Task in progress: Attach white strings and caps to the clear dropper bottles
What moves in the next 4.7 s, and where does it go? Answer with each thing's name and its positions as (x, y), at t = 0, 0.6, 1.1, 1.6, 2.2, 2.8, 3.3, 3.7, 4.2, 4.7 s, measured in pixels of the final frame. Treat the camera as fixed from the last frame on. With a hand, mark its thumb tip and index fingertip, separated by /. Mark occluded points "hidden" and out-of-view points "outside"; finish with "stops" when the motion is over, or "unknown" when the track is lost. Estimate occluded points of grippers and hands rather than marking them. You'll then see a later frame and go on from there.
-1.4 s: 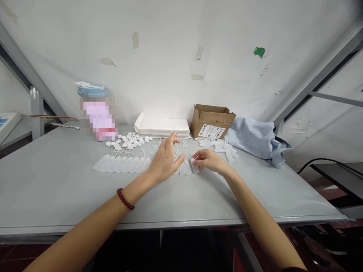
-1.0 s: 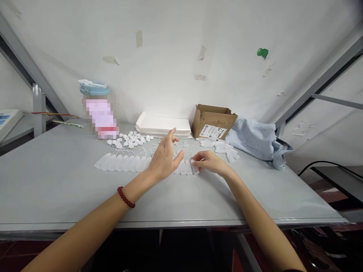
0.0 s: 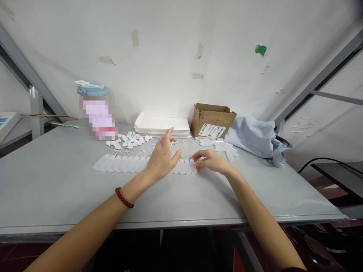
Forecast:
short white string: hidden hidden hidden hidden hidden hidden hidden (155, 131) (155, 124) (161, 123)
left hand: (180, 150)/(174, 128) (152, 138)/(155, 131) (151, 141)/(158, 143) (155, 142)/(158, 144) (155, 142)/(158, 145) (165, 143)/(168, 146) (165, 140)/(166, 147) (154, 134)/(159, 128) (150, 136)/(155, 119) (156, 139)/(160, 121)
right hand: (195, 164)/(192, 161) (196, 164)/(193, 161) (196, 171)/(192, 160) (195, 178)/(189, 162) (194, 178)/(189, 162) (203, 152)/(204, 147) (214, 146)/(210, 143) (211, 148)/(203, 144) (213, 149)/(203, 144) (206, 148)/(202, 143)

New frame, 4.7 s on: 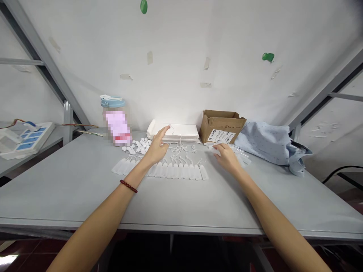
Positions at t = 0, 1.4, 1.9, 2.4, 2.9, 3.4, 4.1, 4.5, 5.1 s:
clear dropper bottle: (217, 152) (193, 156) (195, 158) (195, 153) (206, 149) (212, 152) (206, 151) (205, 155) (204, 153)
short white string: (171, 130) (190, 150) (194, 150) (194, 144) (207, 136) (212, 141) (206, 138) (206, 140) (206, 141)
left hand: (167, 144)/(171, 127) (192, 152)/(192, 154) (196, 155)/(197, 156) (192, 155)/(194, 155) (191, 154)/(193, 152) (189, 154)/(192, 154) (193, 160)/(196, 155) (202, 166)/(204, 148) (202, 161)/(206, 148)
right hand: (216, 154)/(212, 148) (193, 160)/(191, 149) (190, 162)/(192, 152) (192, 159)/(195, 154) (207, 149)/(205, 146) (212, 148)/(210, 147) (206, 151)/(205, 149) (207, 152)/(201, 150) (204, 161)/(203, 144)

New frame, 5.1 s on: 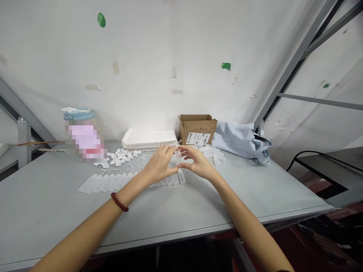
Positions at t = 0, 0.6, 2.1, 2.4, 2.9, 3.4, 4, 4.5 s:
clear dropper bottle: (178, 158) (180, 160) (183, 176) stops
short white string: (179, 146) (183, 146) (184, 166) stops
left hand: (177, 165)/(180, 152) (179, 169)/(186, 152) (165, 161)/(170, 147) (165, 161)/(170, 147) (164, 159)/(169, 147) (164, 159)/(168, 146) (163, 158)/(166, 145) (144, 151)/(148, 145)
right hand: (178, 166)/(176, 148) (184, 168)/(178, 152) (189, 187)/(182, 171) (189, 187)/(182, 171) (189, 188)/(183, 170) (190, 187)/(183, 170) (188, 188)/(183, 172) (190, 186)/(184, 169)

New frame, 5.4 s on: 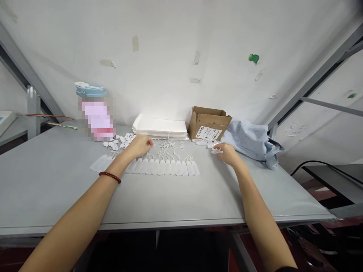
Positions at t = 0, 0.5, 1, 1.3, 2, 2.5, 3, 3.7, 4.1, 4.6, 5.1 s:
clear dropper bottle: (216, 151) (214, 151) (186, 152) (184, 152) (185, 152) (185, 152) (187, 153) (186, 152) (187, 154) (189, 154) (191, 154)
short white string: (153, 143) (162, 137) (179, 146) (181, 147) (183, 149) (183, 147) (187, 142) (186, 141) (188, 142) (190, 141) (191, 141)
left hand: (148, 146)/(154, 147) (158, 139)/(161, 140) (178, 147)/(177, 146) (179, 147)/(179, 147) (185, 151)/(184, 150) (185, 153)/(184, 152) (188, 163)/(189, 144) (187, 161)/(187, 146) (188, 162)/(190, 146) (190, 163)/(191, 146) (192, 165)/(192, 146)
right hand: (219, 154)/(214, 149) (218, 154)/(212, 151) (190, 154)/(186, 149) (187, 155)/(183, 148) (185, 156)/(180, 148) (184, 155)/(182, 148) (186, 152)/(184, 149) (187, 150)/(186, 147) (190, 148)/(184, 146) (192, 150)/(185, 146) (194, 148)/(186, 148)

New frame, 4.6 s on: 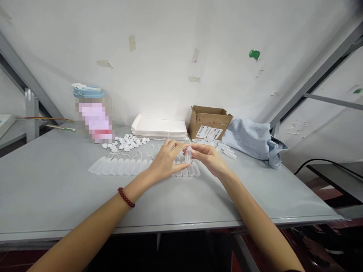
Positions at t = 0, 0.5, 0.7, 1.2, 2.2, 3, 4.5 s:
clear dropper bottle: (188, 155) (190, 155) (190, 155) (189, 159) (188, 155) (200, 167) (199, 168)
short white string: (189, 141) (191, 141) (191, 141) (190, 145) (189, 142) (195, 158) (196, 158)
left hand: (190, 164)/(191, 146) (193, 166)/(192, 146) (192, 166)/(191, 145) (190, 166)/(192, 149) (188, 161)/(192, 147) (183, 154)/(183, 138) (182, 152)/(182, 137)
right hand: (192, 151)/(185, 146) (194, 148)/(186, 148) (194, 148)/(188, 150) (190, 151)/(188, 152) (190, 162)/(185, 143) (204, 175)/(195, 161) (202, 177)/(196, 164)

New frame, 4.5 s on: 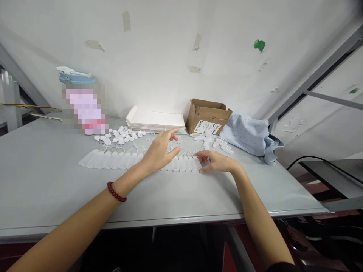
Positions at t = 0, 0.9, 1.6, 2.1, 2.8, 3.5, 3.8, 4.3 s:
clear dropper bottle: hidden hidden hidden (207, 151) (207, 149) (188, 147) (174, 143) (175, 146)
short white string: hidden hidden hidden hidden (150, 139) (161, 134) (170, 138) (172, 139)
left hand: (180, 147)/(180, 131) (179, 146)/(180, 131) (168, 137)/(168, 127) (148, 137)/(155, 138) (146, 141)/(149, 143) (158, 135)/(160, 138) (171, 140)/(171, 142) (173, 143)/(174, 146)
right hand: (199, 172)/(193, 159) (194, 172)/(193, 155) (210, 148)/(210, 145) (208, 148)/(204, 149) (207, 153)/(208, 150) (188, 149)/(191, 146) (173, 146)/(178, 139) (174, 150)/(171, 140)

